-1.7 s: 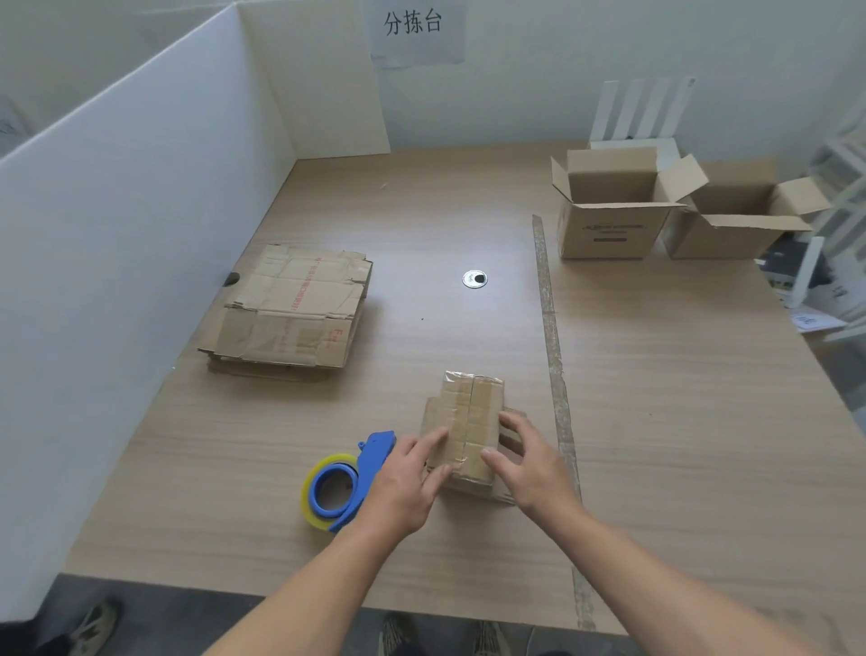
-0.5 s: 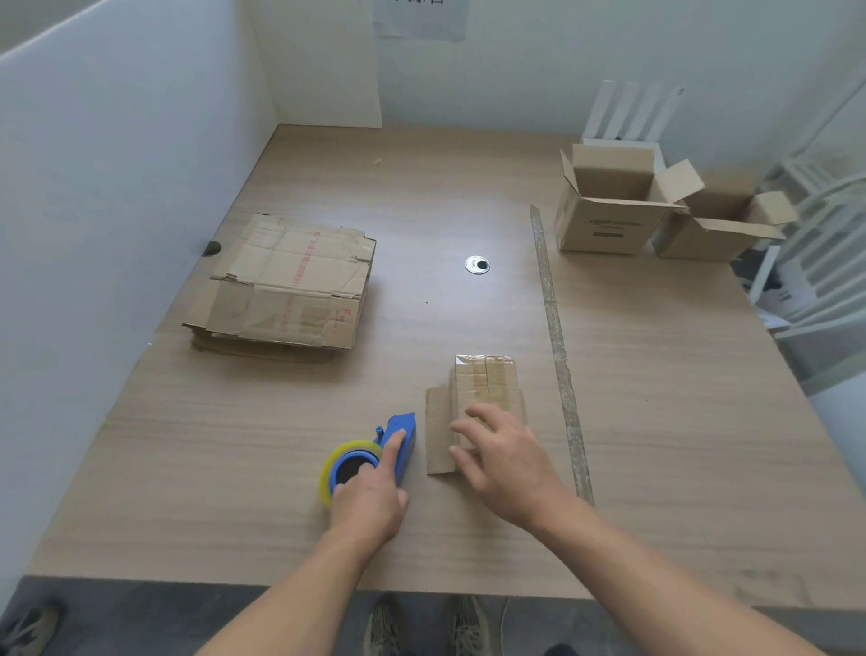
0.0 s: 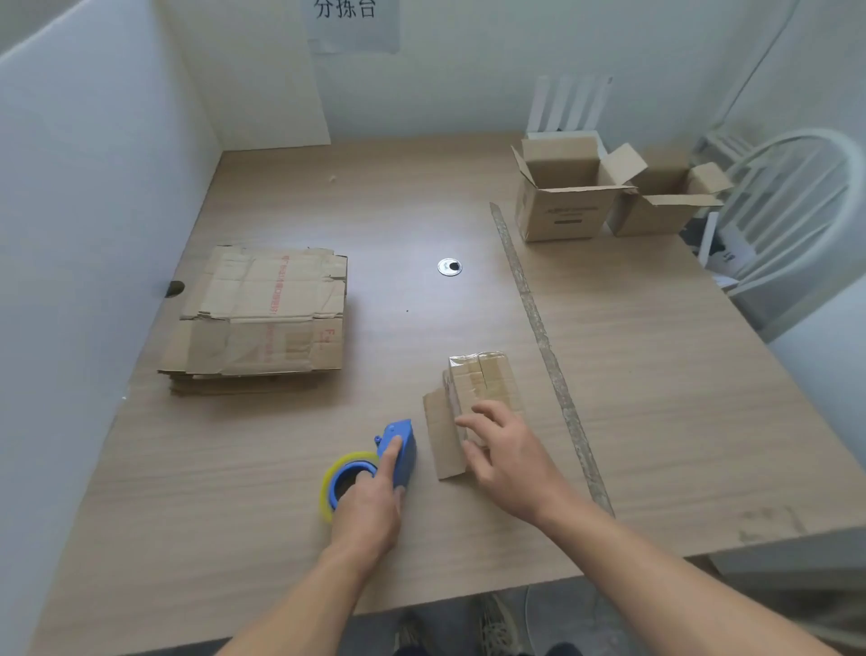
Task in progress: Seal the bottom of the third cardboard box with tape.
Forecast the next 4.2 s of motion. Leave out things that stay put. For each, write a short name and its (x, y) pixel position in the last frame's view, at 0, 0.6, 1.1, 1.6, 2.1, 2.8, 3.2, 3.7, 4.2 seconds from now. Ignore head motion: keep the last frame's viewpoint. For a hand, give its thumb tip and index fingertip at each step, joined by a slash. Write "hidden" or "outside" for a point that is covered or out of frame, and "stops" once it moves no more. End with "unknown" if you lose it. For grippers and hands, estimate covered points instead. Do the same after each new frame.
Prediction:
blue tape dispenser with yellow roll: (368, 471) (343, 422) (353, 447) (389, 462) (431, 480) (445, 462) (451, 456) stops
left hand: (399, 479)/(387, 430) (356, 464)/(373, 405) (350, 490)/(381, 424) (373, 486)/(411, 414) (422, 485)/(456, 427) (443, 457)/(459, 414) (448, 454)/(463, 415) (449, 456)/(460, 416) (452, 449)/(463, 411)
right hand: (467, 445)/(458, 427) (438, 411)/(425, 384) (423, 412)/(418, 414) (469, 426)/(474, 438) (560, 445)/(568, 457) (543, 419)/(552, 431) (529, 425)/(526, 423) (523, 435)/(539, 452) (523, 433)/(489, 400)

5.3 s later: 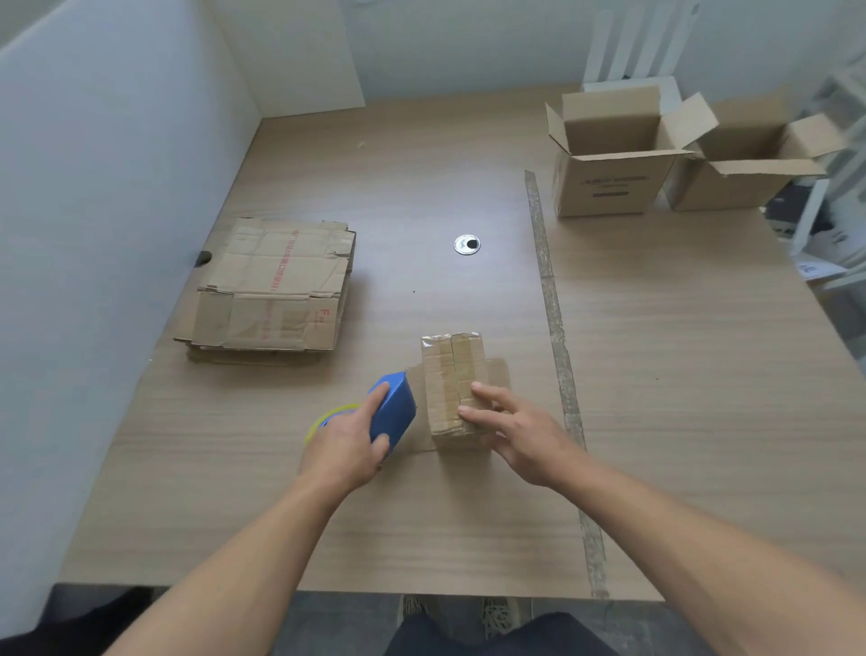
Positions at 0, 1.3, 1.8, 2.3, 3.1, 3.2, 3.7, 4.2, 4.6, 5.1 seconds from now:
small cardboard box with white label: (456, 390) (452, 392) (455, 394) (454, 372) (459, 335) (459, 331) (443, 337) (451, 352) (454, 371) (448, 375)
blue tape dispenser with yellow roll: (365, 422) (333, 463) stops
left hand: (378, 433)/(382, 381) (434, 426)/(422, 410) (420, 420)/(419, 411) (426, 363)/(422, 351) (462, 356)/(455, 338) (463, 354)/(451, 337) (429, 345)/(435, 332) (418, 367)/(424, 348) (419, 373)/(422, 358) (424, 368)/(412, 344)
right hand: (485, 439)/(461, 413) (450, 422)/(474, 411) (477, 416)/(468, 403) (475, 376)/(475, 350) (479, 351)/(495, 335) (479, 354)/(499, 329) (486, 357)/(488, 334) (479, 377)/(491, 346) (484, 371)/(485, 345) (477, 381)/(482, 342)

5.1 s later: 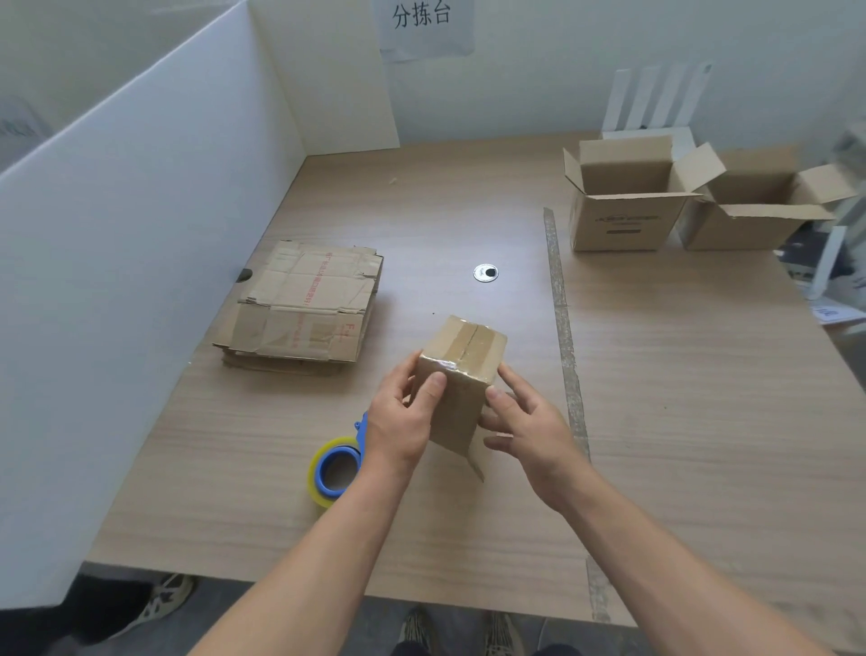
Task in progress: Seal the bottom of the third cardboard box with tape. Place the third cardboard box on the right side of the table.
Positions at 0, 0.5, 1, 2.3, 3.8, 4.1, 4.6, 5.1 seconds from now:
small cardboard box with white label: (459, 383) (476, 434) (471, 466) (475, 472) (461, 419) (468, 437) (483, 445) (486, 440)
left hand: (437, 374)/(427, 352) (444, 451)/(434, 419) (457, 466)/(417, 431) (437, 462)/(416, 429) (424, 430)/(412, 406) (420, 470)/(420, 436) (442, 459)/(428, 431) (425, 482)/(424, 449)
right hand: (485, 388)/(492, 354) (515, 400)/(535, 372) (488, 434)/(500, 423) (512, 463)/(516, 420) (499, 431)/(511, 396) (512, 462)/(506, 430) (509, 461)/(522, 425) (533, 474)/(533, 450)

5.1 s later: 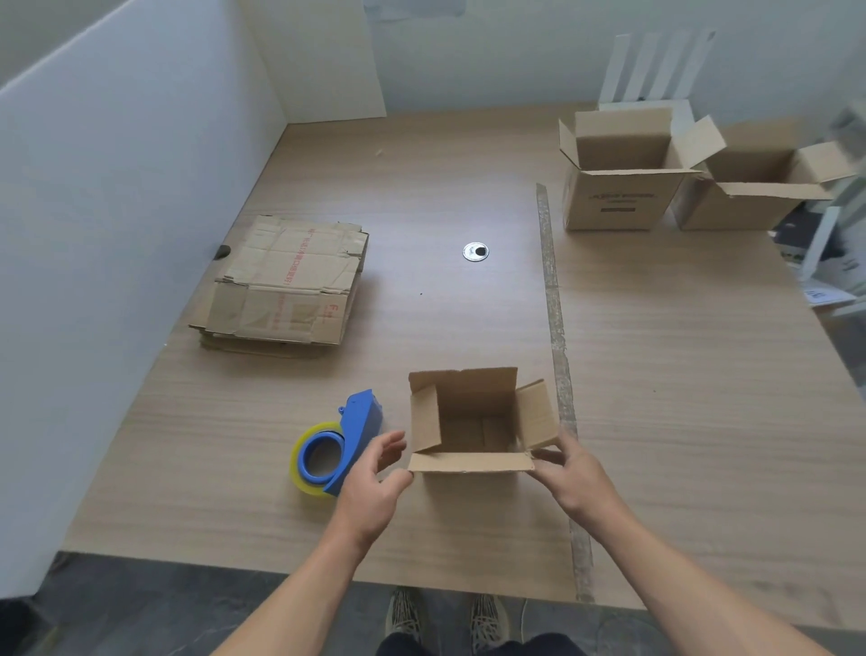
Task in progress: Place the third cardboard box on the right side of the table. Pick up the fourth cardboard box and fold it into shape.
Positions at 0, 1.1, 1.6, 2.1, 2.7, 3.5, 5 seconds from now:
small cardboard box with white label: (474, 426) (468, 435) (496, 410) (675, 330) (758, 251) (796, 217) hidden
cardboard box with red print: (284, 280) (284, 280) (284, 280) (284, 280) (284, 280) (284, 280) (312, 311)
left hand: (411, 470)/(409, 436) (401, 427)/(402, 408) (440, 424)/(443, 401) (571, 325)/(565, 316) (665, 245)/(660, 232) (656, 240)/(649, 227) (253, 313)/(213, 301)
right hand: (520, 460)/(521, 436) (451, 481)/(449, 444) (509, 473)/(489, 450) (653, 392)/(660, 355) (757, 299)/(756, 274) (759, 269)/(757, 254) (326, 308)/(342, 294)

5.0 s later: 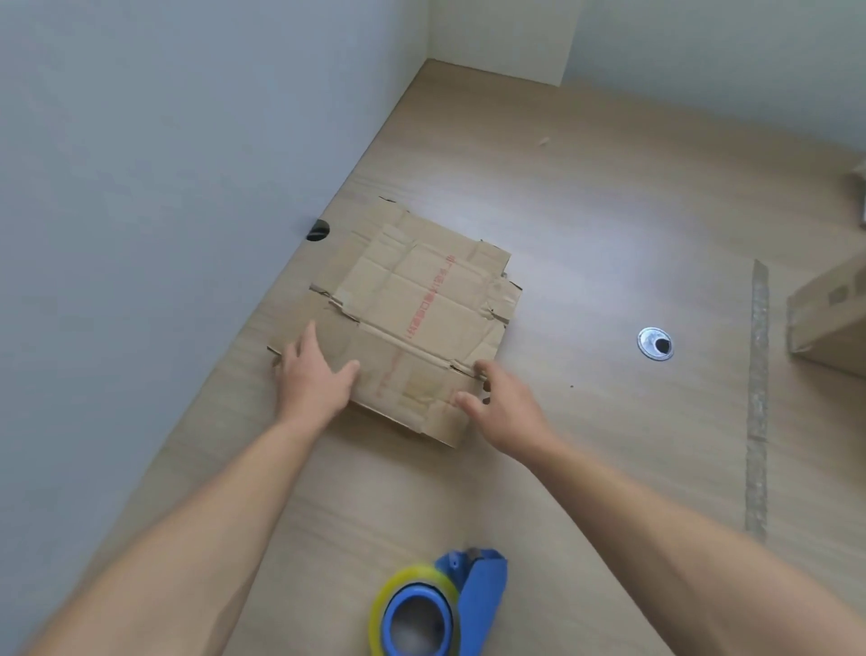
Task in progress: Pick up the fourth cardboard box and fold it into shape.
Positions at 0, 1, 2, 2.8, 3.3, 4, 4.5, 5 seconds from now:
cardboard box with red print: (399, 322) (612, 477) (614, 492) (605, 505) (603, 506) (596, 507) (608, 503) (644, 490)
left hand: (354, 360)/(304, 324) (637, 554)/(660, 501) outside/(725, 617) outside outside/(712, 586) outside/(670, 605) (680, 655)/(667, 602) (626, 616)/(593, 558)
right hand: (456, 391)/(475, 365) outside outside outside outside outside/(762, 612) outside/(729, 618) outside

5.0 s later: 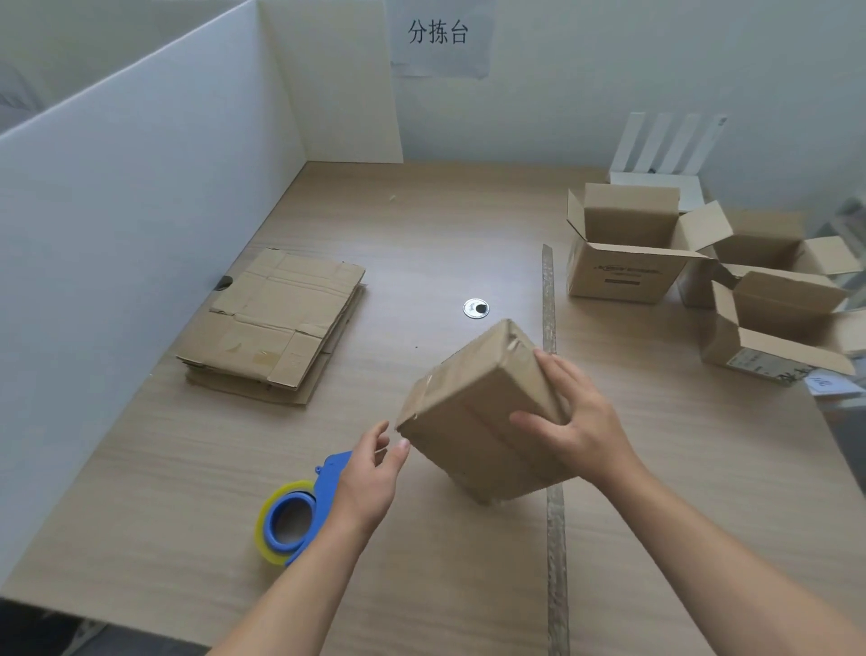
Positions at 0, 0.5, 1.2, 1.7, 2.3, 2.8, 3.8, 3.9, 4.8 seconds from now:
cardboard box with red print: (487, 413) (489, 387) (449, 442) (455, 443) (441, 461) (435, 473) (455, 454) (450, 453) (465, 481)
left hand: (403, 438)/(392, 418) (444, 437)/(437, 423) (441, 546)/(437, 519) (369, 438)/(383, 443) (381, 491)/(381, 459) (402, 494)/(423, 416) (415, 476)/(432, 407) (409, 476)/(426, 408) (462, 496)/(466, 428)
right hand: (514, 416)/(532, 346) (527, 387)/(568, 318) (419, 460)/(419, 389) (477, 446)/(493, 368) (418, 487)/(420, 406) (415, 475)/(432, 425) (516, 461)/(514, 473) (510, 460)/(509, 473) (487, 489)/(481, 461)

